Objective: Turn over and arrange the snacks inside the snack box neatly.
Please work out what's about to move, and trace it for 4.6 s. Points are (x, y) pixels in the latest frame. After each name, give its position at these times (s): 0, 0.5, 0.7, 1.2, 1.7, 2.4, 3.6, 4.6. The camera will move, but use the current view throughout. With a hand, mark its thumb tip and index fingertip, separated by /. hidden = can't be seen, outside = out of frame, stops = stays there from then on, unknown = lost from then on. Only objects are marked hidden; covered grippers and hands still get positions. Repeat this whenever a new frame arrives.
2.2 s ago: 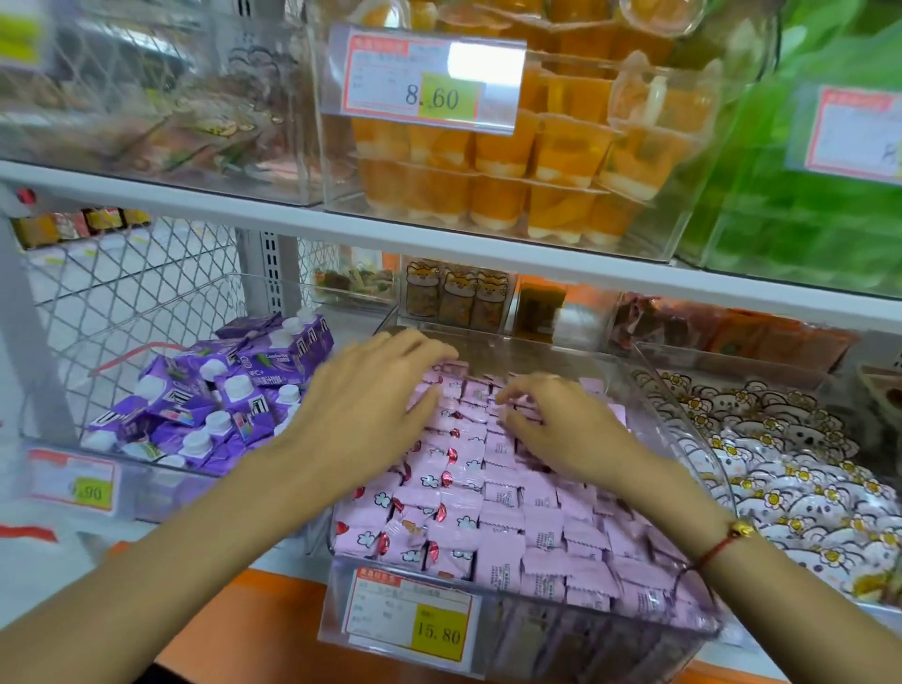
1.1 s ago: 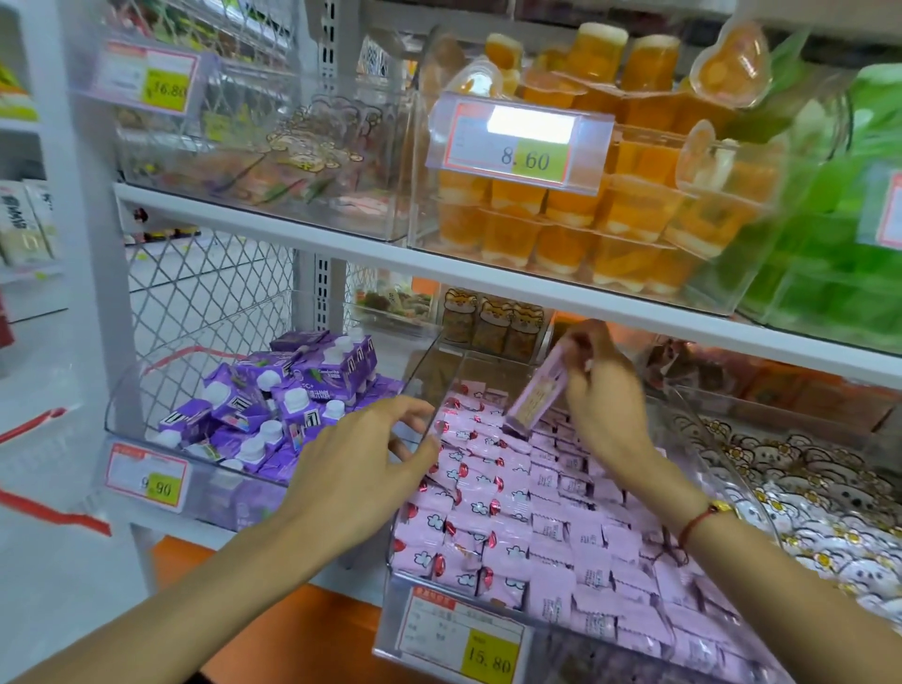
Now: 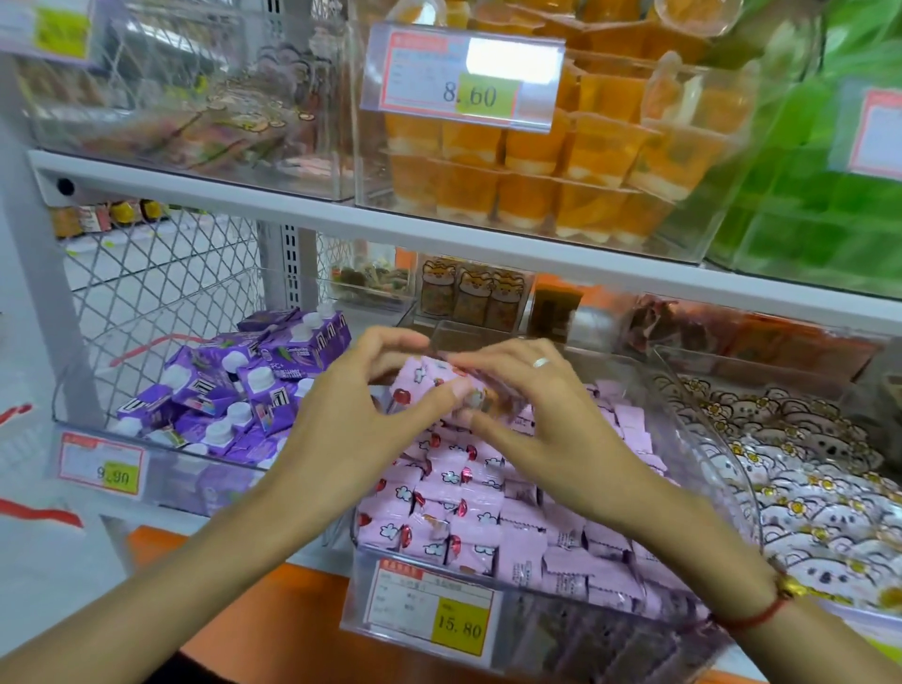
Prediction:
pink wrapped snack bar: (444, 388) (516, 362) (495, 394) (494, 388) hidden hidden hidden hidden
pink wrapped snack bar: hidden hidden hidden hidden (496, 378) (470, 377) (578, 348) (504, 367)
left hand: (468, 386)/(435, 342) (408, 403)/(408, 381) (404, 402)/(408, 379) (408, 401)/(411, 377) (405, 401)/(409, 375) (464, 411)/(475, 356) (483, 380)/(504, 377) (459, 371)/(479, 379)
right hand: (457, 408)/(442, 351) (510, 356)/(536, 328) (487, 391)/(489, 381) (484, 384)/(485, 371) (499, 354)/(497, 372) (522, 345)/(497, 353) (568, 343)/(581, 343) (496, 380)/(500, 340)

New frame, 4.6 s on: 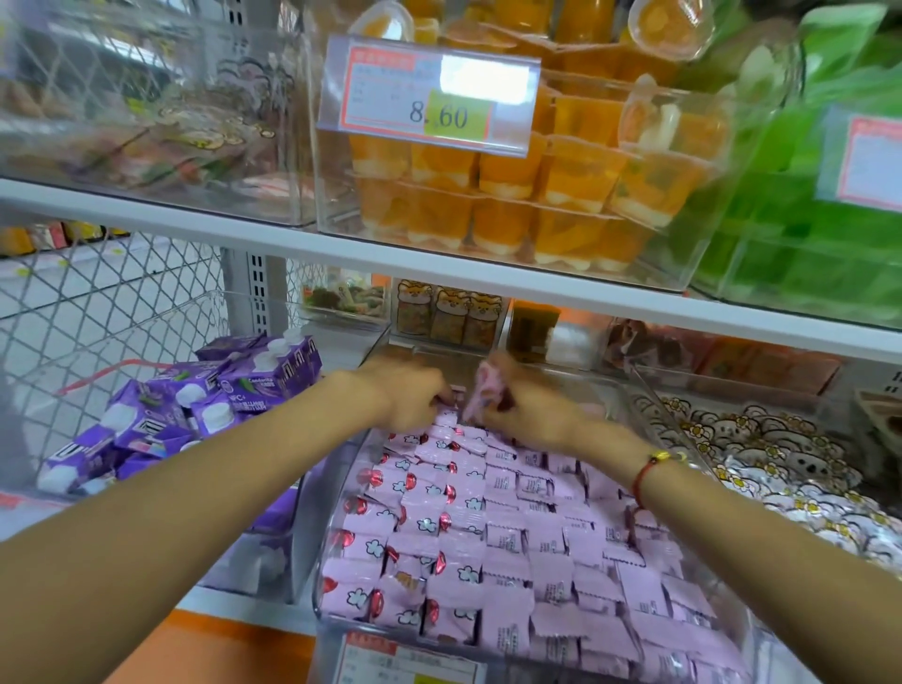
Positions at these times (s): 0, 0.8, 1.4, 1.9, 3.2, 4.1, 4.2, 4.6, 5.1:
pink wrapped snack bar: (483, 394) (496, 422) hidden hidden hidden hidden hidden hidden hidden
pink wrapped snack bar: hidden hidden hidden (474, 401) (440, 410) (455, 361) (451, 370) (445, 390) hidden
left hand: (436, 400)/(458, 406) (467, 410)/(469, 413) (376, 442)/(386, 400) (372, 437)/(384, 387) (424, 430)/(408, 395) (375, 437)/(382, 422) (374, 437)/(381, 422) (374, 438)/(383, 423) (376, 442)/(381, 414)
right hand: (475, 408)/(478, 365) (505, 429)/(491, 418) (466, 421)/(455, 404) (465, 378)/(461, 377) (485, 381)/(484, 378) (443, 380)/(457, 334) (437, 388)/(450, 354) (459, 383)/(443, 381) (436, 397)/(424, 371)

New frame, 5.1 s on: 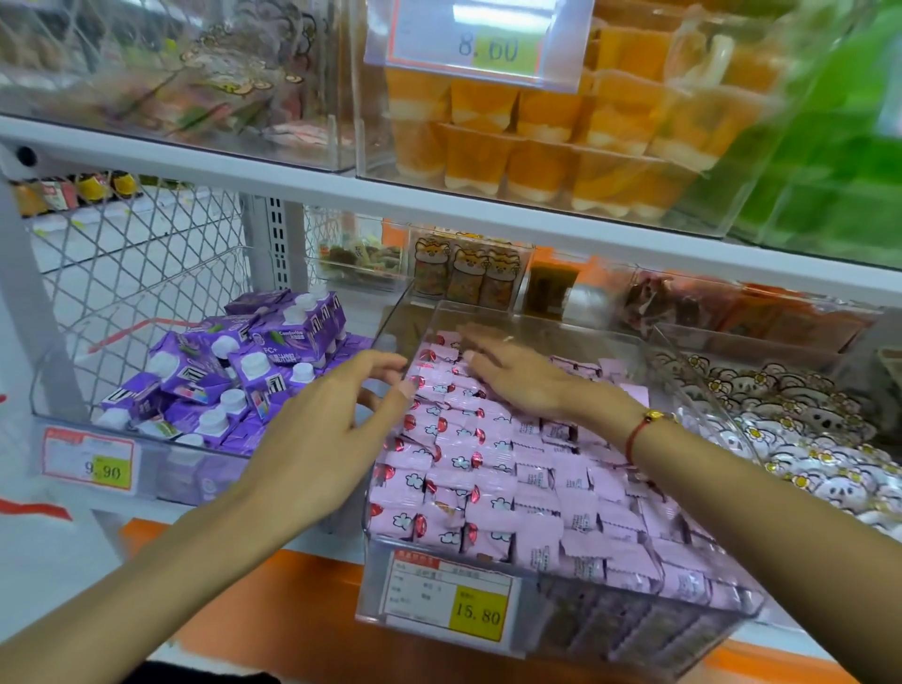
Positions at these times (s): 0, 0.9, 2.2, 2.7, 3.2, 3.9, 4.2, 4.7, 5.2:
pink wrapped snack bar: (537, 543) (537, 543) (603, 474) (558, 436) (548, 460) (579, 502) (536, 547) stops
left hand: (414, 385)/(416, 361) (517, 505)/(528, 469) (527, 543)/(540, 445) (559, 503)/(566, 427) (543, 420)/(529, 451) (510, 542)/(504, 505) (493, 570)/(493, 508) (476, 541)/(486, 503) (528, 514)/(523, 462)
right hand: (463, 349)/(450, 325) (512, 475)/(500, 435) (669, 407)/(676, 419) (637, 406)/(601, 408) (521, 491)/(532, 376) (577, 486)/(602, 435) (539, 552)/(523, 520) (543, 550)/(527, 538) (531, 513)/(521, 485)

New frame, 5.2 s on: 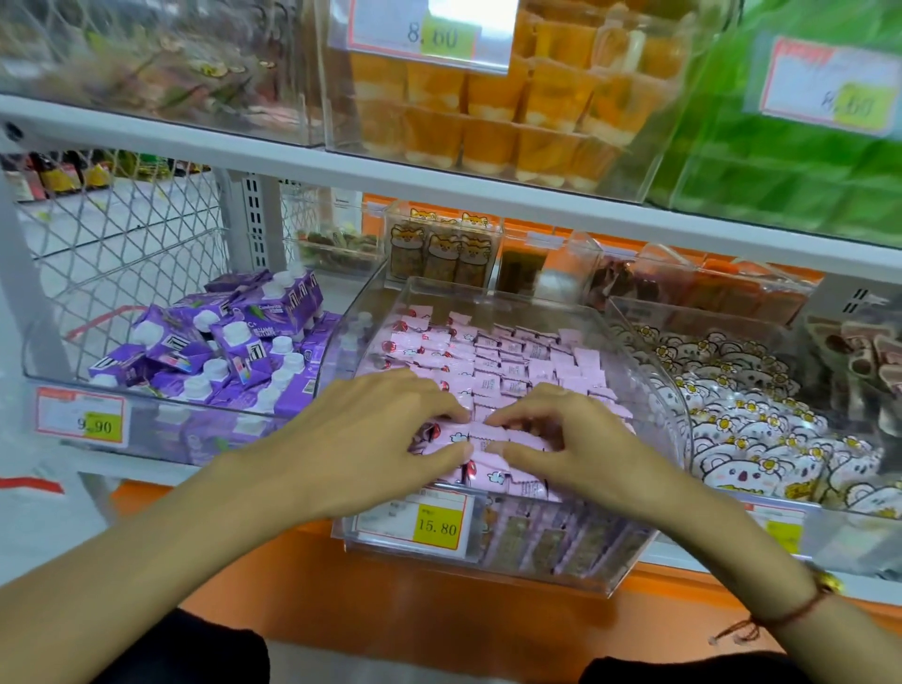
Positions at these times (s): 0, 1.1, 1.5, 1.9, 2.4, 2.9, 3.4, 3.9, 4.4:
pink wrapped snack bar: (489, 434) (555, 341) (503, 346) (478, 364) (546, 329) (520, 382) (484, 443) stops
left hand: (479, 440)/(479, 404) (480, 438)/(485, 420) (482, 373)/(486, 335) (472, 350)/(460, 349) (466, 424)/(477, 407) (470, 430)/(478, 417) (466, 436)/(468, 417) (486, 413)/(484, 387) (494, 415)/(472, 391)
right hand: (485, 446)/(479, 427) (628, 306)/(608, 315) (573, 325)/(540, 344) (480, 391)/(479, 315) (539, 345)/(550, 336) (509, 395)/(536, 317) (490, 428)/(481, 432) (487, 396)/(484, 376) (480, 391)/(478, 399)

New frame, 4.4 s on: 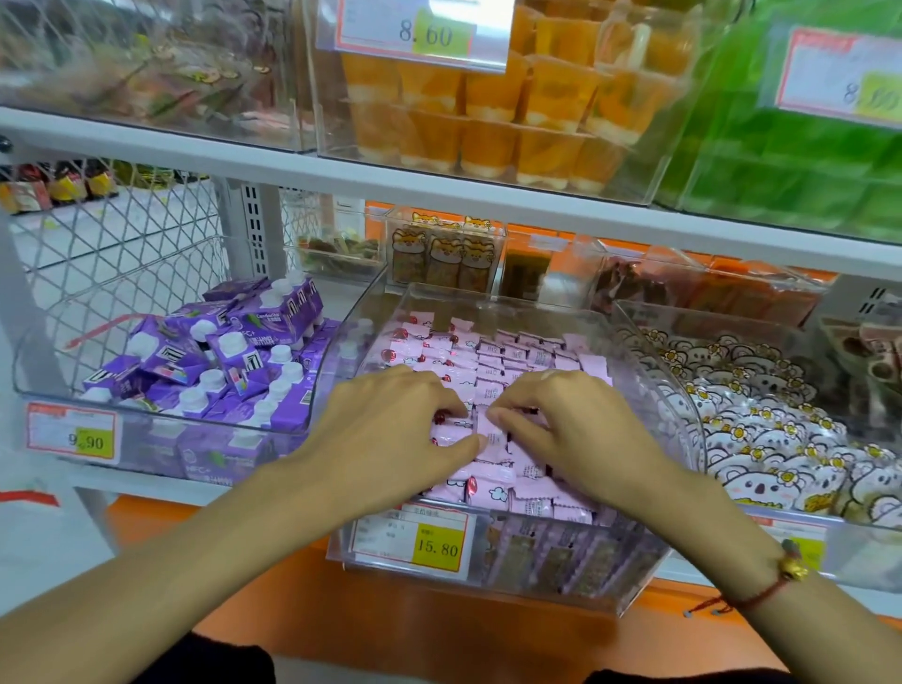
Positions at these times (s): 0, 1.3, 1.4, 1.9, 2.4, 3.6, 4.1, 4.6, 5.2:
pink wrapped snack bar: (490, 424) (479, 377) (505, 343) (521, 368) (497, 420) hidden hidden hidden hidden
pink wrapped snack bar: hidden hidden hidden hidden hidden (476, 401) (476, 382) (479, 378) (447, 306)
left hand: (497, 429)/(474, 402) (485, 331)/(461, 345) (467, 321)/(458, 334) (463, 422)/(474, 408) (462, 424)/(476, 406) (459, 411)/(479, 400) (459, 416)/(483, 407) (485, 385)/(478, 356) (423, 287)/(405, 271)
right hand: (482, 403)/(480, 411) (482, 404)/(478, 342) (505, 373)/(506, 334) (530, 355)/(567, 312) (489, 411)/(483, 370) (476, 406)/(473, 399) (481, 340)/(484, 353) (485, 357)/(480, 367) (508, 403)/(484, 399)

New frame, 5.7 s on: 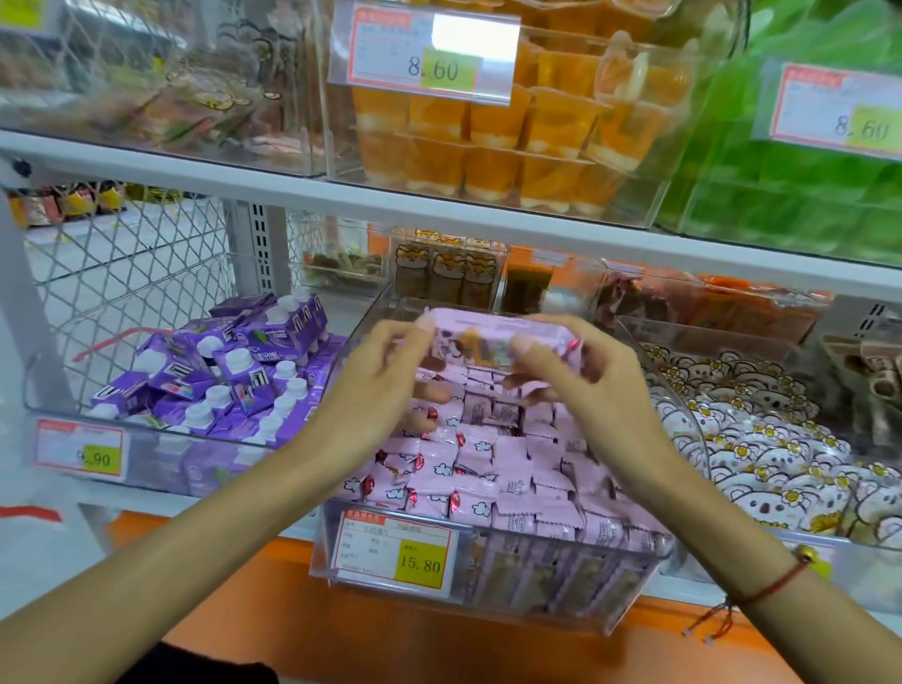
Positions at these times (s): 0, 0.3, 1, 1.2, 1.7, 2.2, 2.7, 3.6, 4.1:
pink wrapped snack bar: (500, 343) (508, 352) (514, 385) (501, 385) (483, 410) hidden hidden hidden hidden
pink wrapped snack bar: hidden hidden hidden hidden hidden (481, 413) (480, 401) (515, 351) (482, 352)
left hand: (432, 315)/(439, 322) (473, 354)/(481, 337) (465, 430)/(469, 412) (467, 428)/(469, 408) (463, 409)/(480, 388) (469, 414)/(475, 388) (479, 417)/(464, 397) (488, 404)/(509, 312) (464, 317)/(469, 368)
right hand: (512, 345)/(505, 333) (535, 337)/(516, 340) (531, 369)/(543, 356) (503, 383)/(509, 356) (496, 402)/(486, 390) (488, 393)/(481, 407) (472, 389)/(475, 395) (578, 324)/(554, 329) (508, 347)/(507, 292)

